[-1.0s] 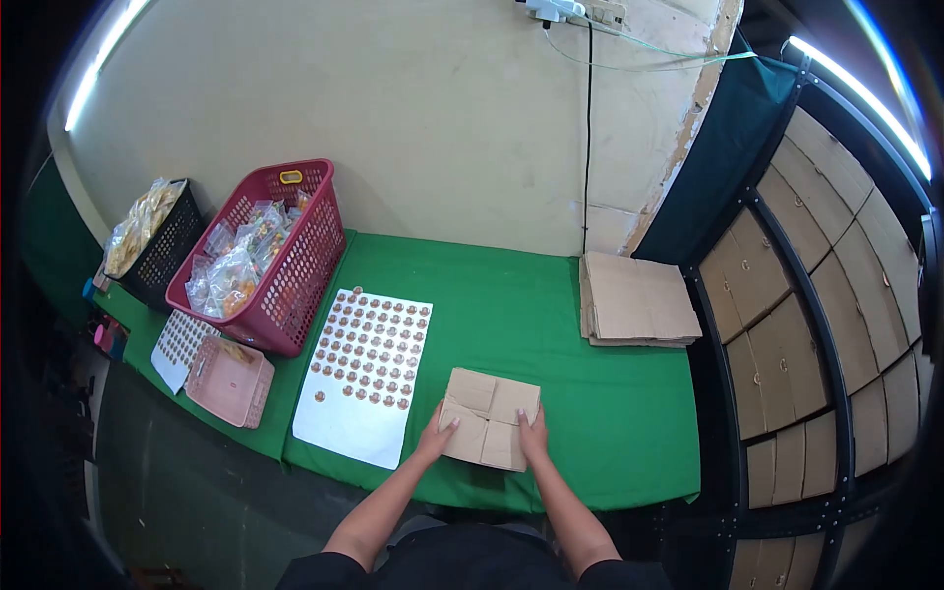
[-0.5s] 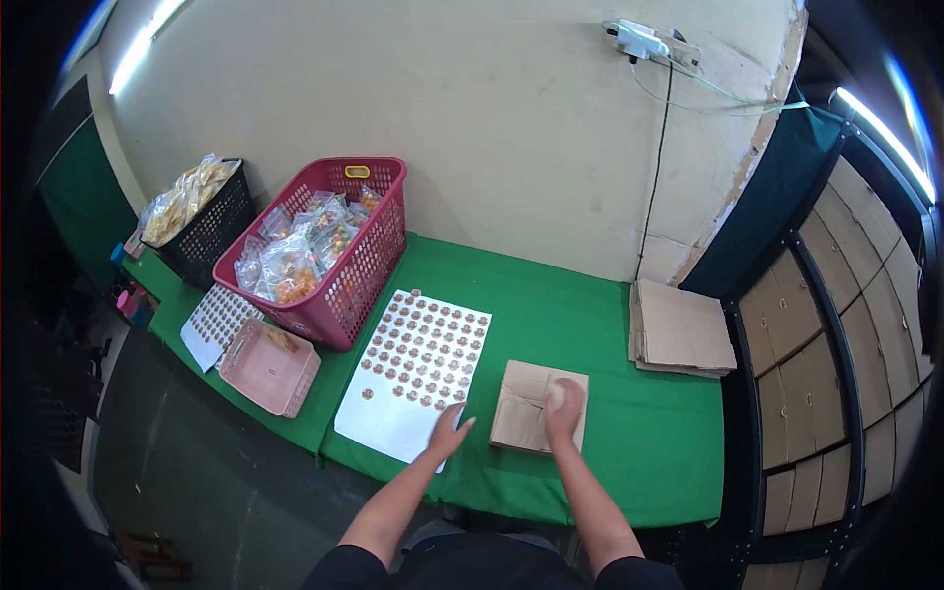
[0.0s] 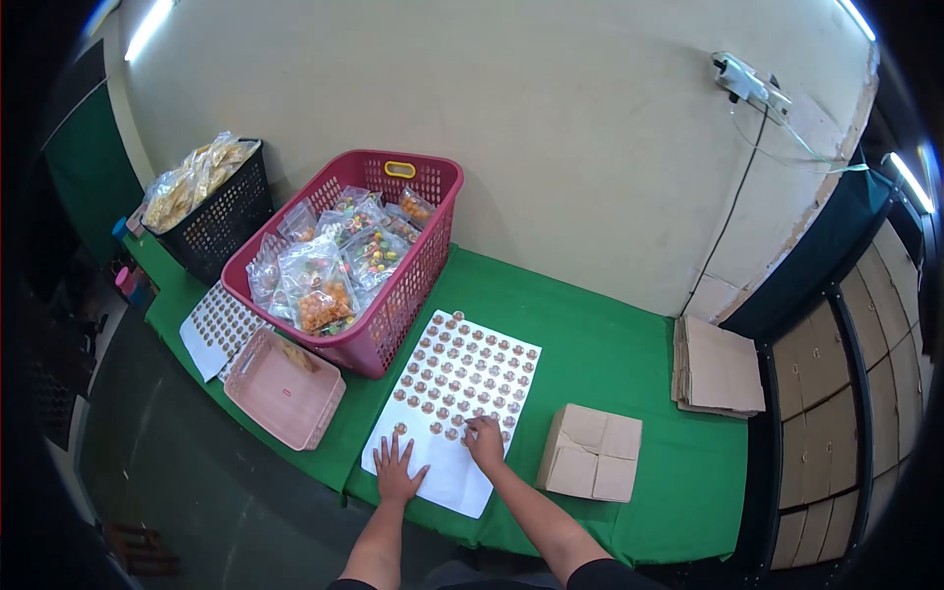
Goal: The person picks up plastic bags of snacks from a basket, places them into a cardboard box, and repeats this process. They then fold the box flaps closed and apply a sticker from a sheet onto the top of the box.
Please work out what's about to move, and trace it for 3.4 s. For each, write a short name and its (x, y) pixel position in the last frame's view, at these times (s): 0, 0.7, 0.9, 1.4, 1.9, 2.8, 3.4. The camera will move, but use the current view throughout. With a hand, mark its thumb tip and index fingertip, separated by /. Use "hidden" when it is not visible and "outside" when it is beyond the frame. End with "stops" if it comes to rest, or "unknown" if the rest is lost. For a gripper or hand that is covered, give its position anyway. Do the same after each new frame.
small round sticker: hidden (462, 414) (493, 427) (585, 461) (602, 454) stops
right hand: (467, 432)/(469, 423) (460, 417)/(464, 414) (446, 436)/(450, 435) (583, 466)/(587, 459) (605, 454)/(608, 450) (607, 457)/(610, 446) (642, 459)/(662, 446)

